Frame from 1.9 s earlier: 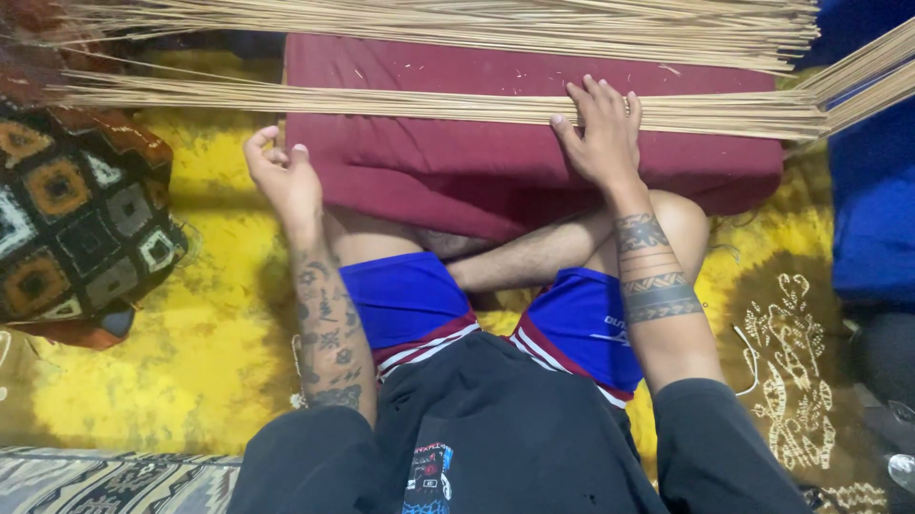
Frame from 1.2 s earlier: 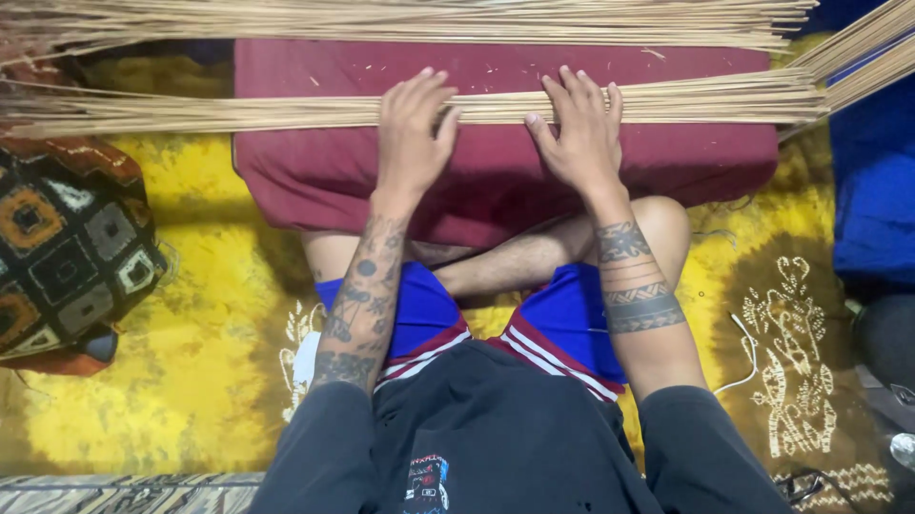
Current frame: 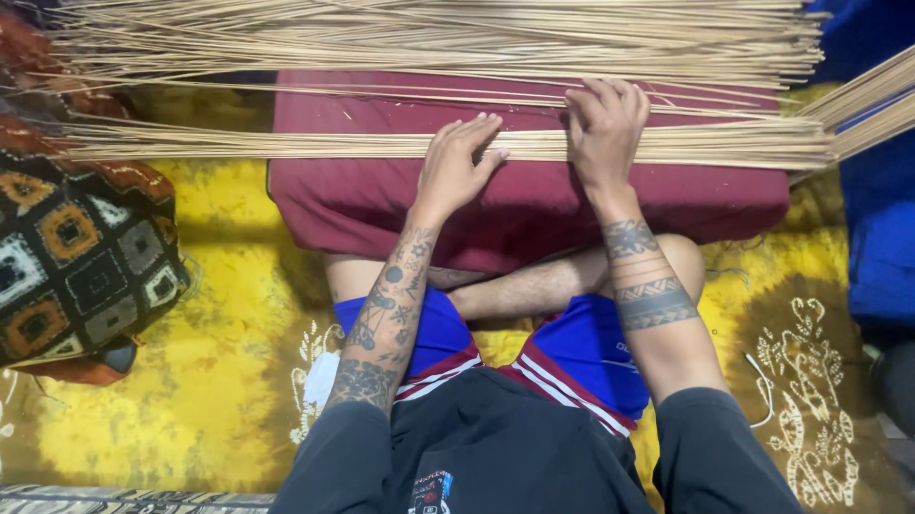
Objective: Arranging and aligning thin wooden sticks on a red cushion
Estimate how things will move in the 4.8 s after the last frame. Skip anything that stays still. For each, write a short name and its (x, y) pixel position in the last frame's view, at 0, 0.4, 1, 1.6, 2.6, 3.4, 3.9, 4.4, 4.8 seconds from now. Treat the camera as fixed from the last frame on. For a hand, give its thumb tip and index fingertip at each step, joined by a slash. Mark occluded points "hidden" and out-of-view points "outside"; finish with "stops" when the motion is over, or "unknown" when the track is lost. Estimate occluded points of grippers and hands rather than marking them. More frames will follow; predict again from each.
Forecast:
thin wooden stick: (457, 97) (489, 139) (535, 172) (549, 183) (543, 183) (539, 179) (532, 175) stops
left hand: (507, 152)/(502, 119) (426, 104)/(405, 86) (488, 136)/(490, 132) (478, 136)/(476, 131) (472, 132)/(478, 131) (472, 129)/(473, 121) (489, 147)/(483, 124) (487, 148)/(470, 98) (483, 147)/(472, 111)
right hand: (568, 100)/(569, 94) (590, 174)/(595, 178) (538, 185)/(530, 187) stops

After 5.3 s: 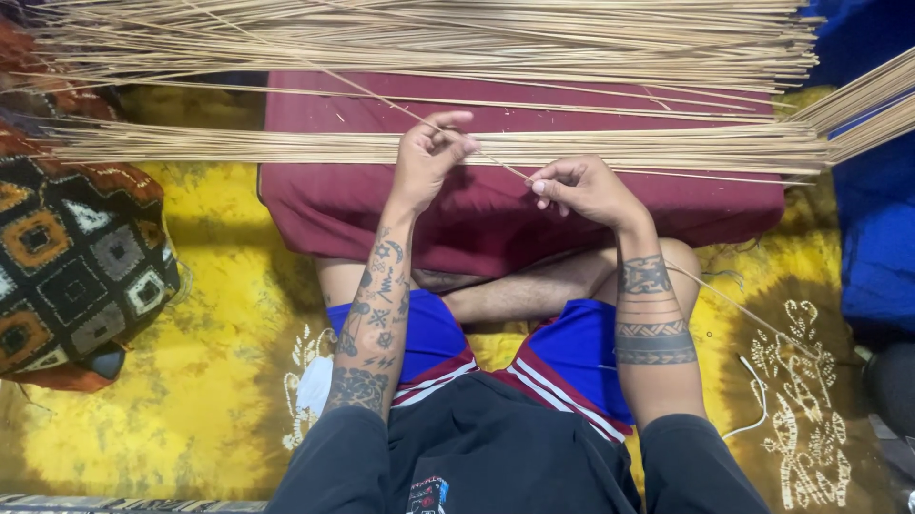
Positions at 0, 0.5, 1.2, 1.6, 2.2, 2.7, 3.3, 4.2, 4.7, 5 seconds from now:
thin wooden stick: (526, 177) (521, 175) (513, 174) (503, 167) (482, 156) (477, 153) (521, 134) (469, 137) (466, 133) (467, 141)
left hand: (479, 146)/(469, 114) (474, 146)/(467, 116) (489, 158)/(475, 113) (454, 128)/(457, 117) (485, 156)/(468, 105) (474, 143)/(459, 106) (448, 122)/(446, 116) (403, 121)/(403, 105) (487, 143)/(471, 107) (502, 165)/(495, 136)
right hand: (534, 190)/(526, 186) (536, 189)/(527, 187) (533, 192)/(525, 185) (534, 197)/(527, 189) (532, 197)/(526, 185) (534, 197)/(526, 187) (676, 149)/(698, 127) (622, 142)/(636, 132) (627, 140)/(637, 135) (630, 137)/(648, 128)

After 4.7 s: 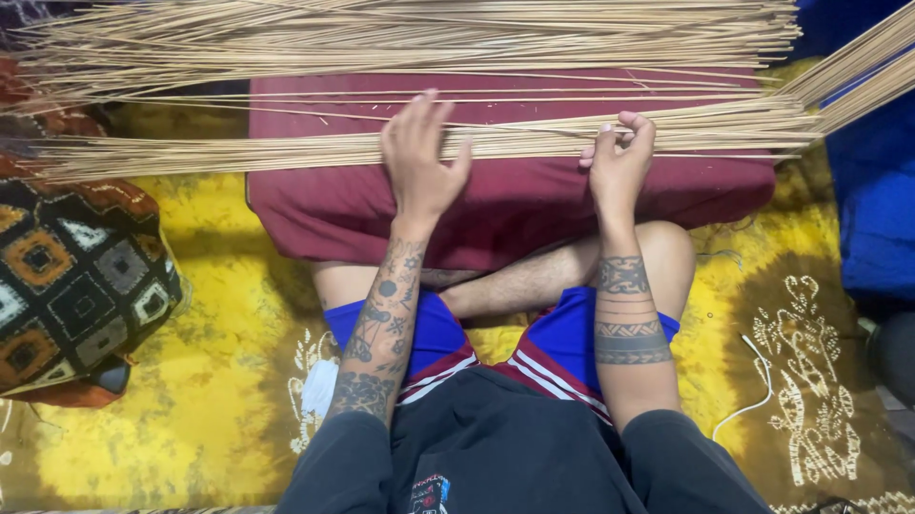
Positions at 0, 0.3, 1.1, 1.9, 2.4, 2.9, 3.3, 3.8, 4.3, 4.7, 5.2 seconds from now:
thin wooden stick: (422, 101) (422, 101) (422, 101) (430, 109) (464, 110) (442, 145) (469, 150) (480, 151) (481, 159) (486, 163) (534, 178)
left hand: (469, 136)/(451, 101) (487, 158)/(478, 130) (486, 161)/(484, 139) (490, 159)/(486, 134) (399, 107)/(367, 89) (371, 110)/(381, 105) (395, 110)/(403, 110) (441, 127)/(437, 121) (394, 109)/(403, 107) (390, 111)/(399, 105) (446, 134)/(446, 124)
right hand: (611, 125)/(621, 120) (614, 122)/(631, 112) (555, 133)/(570, 130) (562, 115)/(561, 114) (590, 143)/(590, 145) (540, 172)/(559, 188) (529, 177)/(527, 182) (531, 178)/(527, 173) (518, 178)/(511, 178) stops

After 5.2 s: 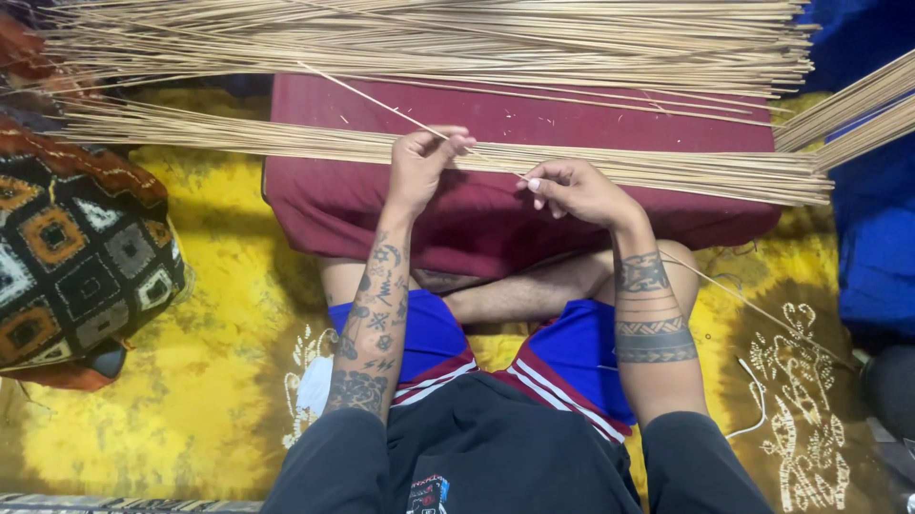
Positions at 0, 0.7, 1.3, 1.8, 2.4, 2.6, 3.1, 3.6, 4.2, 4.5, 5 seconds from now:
thin wooden stick: (550, 188) (549, 192) (532, 185) (475, 149) (560, 152) (562, 143) (561, 146) (551, 140) stops
left hand: (465, 140)/(466, 130) (467, 151)/(465, 131) (472, 154)/(464, 131) (438, 126)/(432, 118) (420, 120)/(417, 116) (423, 120)/(423, 112) (427, 122)/(439, 120) (431, 121)/(443, 123) (434, 123)/(445, 123) (433, 123)/(445, 126) (410, 115)/(424, 119)
right hand: (529, 185)/(520, 190) (531, 185)/(526, 192) (531, 188)/(526, 188) (539, 186)/(534, 182) (600, 159)/(594, 147) (606, 151)/(601, 146) (609, 141)/(603, 132) (647, 138)/(635, 131) (612, 136)/(609, 132) (625, 138)/(618, 131) (688, 147)/(684, 134)

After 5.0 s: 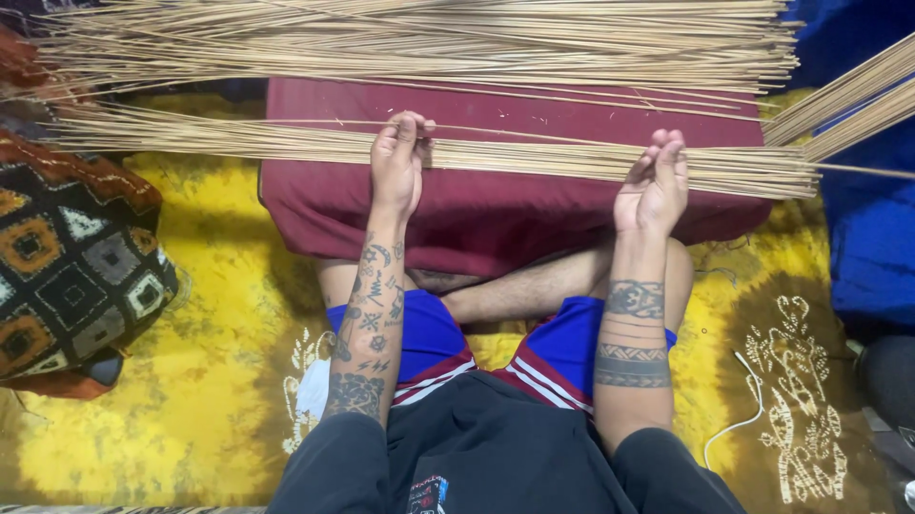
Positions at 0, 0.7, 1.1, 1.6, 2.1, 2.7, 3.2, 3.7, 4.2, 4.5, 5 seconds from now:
thin wooden stick: (550, 137) (487, 152) (540, 150) hidden hidden hidden hidden hidden hidden hidden hidden
thin wooden stick: hidden (443, 88) (443, 88) (443, 88) (447, 87) (530, 107) (549, 131) (553, 135) (549, 125) (558, 109) (547, 87)
left hand: (405, 117)/(418, 121) (381, 132)/(312, 154) (453, 139)/(426, 102) (493, 151)/(492, 144) (459, 115)/(468, 100) (462, 113)/(479, 103) (482, 124)/(494, 113) (443, 105)/(443, 91) (438, 106)/(442, 94) (442, 110)/(449, 102) (472, 120)/(482, 101)
right hand: (680, 144)/(675, 131) (644, 142)/(648, 140) (631, 139)/(634, 150) (593, 123)/(596, 124) (547, 124)/(562, 101) (565, 117)/(555, 132) (581, 117)/(570, 119) (617, 128)/(603, 122) (602, 118)/(593, 113) (604, 94)/(616, 82) (584, 57)/(596, 40)

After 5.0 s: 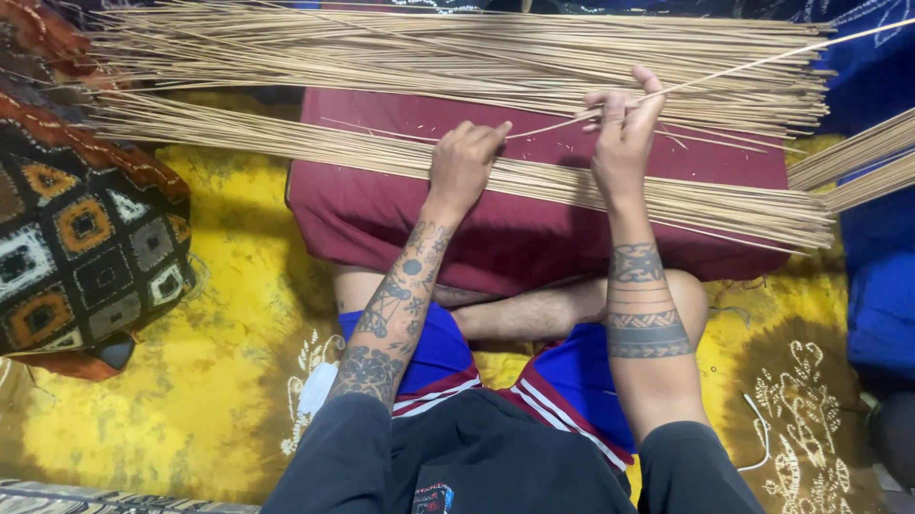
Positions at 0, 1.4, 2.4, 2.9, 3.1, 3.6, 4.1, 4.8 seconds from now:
thin wooden stick: (579, 119) (546, 138) (502, 183) (477, 179) hidden hidden hidden hidden
thin wooden stick: hidden hidden hidden (456, 100) (456, 100) (456, 100) (457, 122) (556, 148)
left hand: (498, 141)/(510, 124) (393, 138)/(392, 123) (370, 149)/(381, 145) (356, 143)/(344, 140) (372, 145)/(356, 139) (441, 127)/(437, 112) (482, 127)/(484, 127) (521, 143)/(524, 139)
right hand: (615, 91)/(628, 76) (625, 117)/(624, 107) (708, 180)/(701, 174) (665, 185)/(670, 204) (607, 181)/(625, 161) (568, 184)/(584, 155) (566, 185)/(582, 157) (661, 163)/(643, 153)

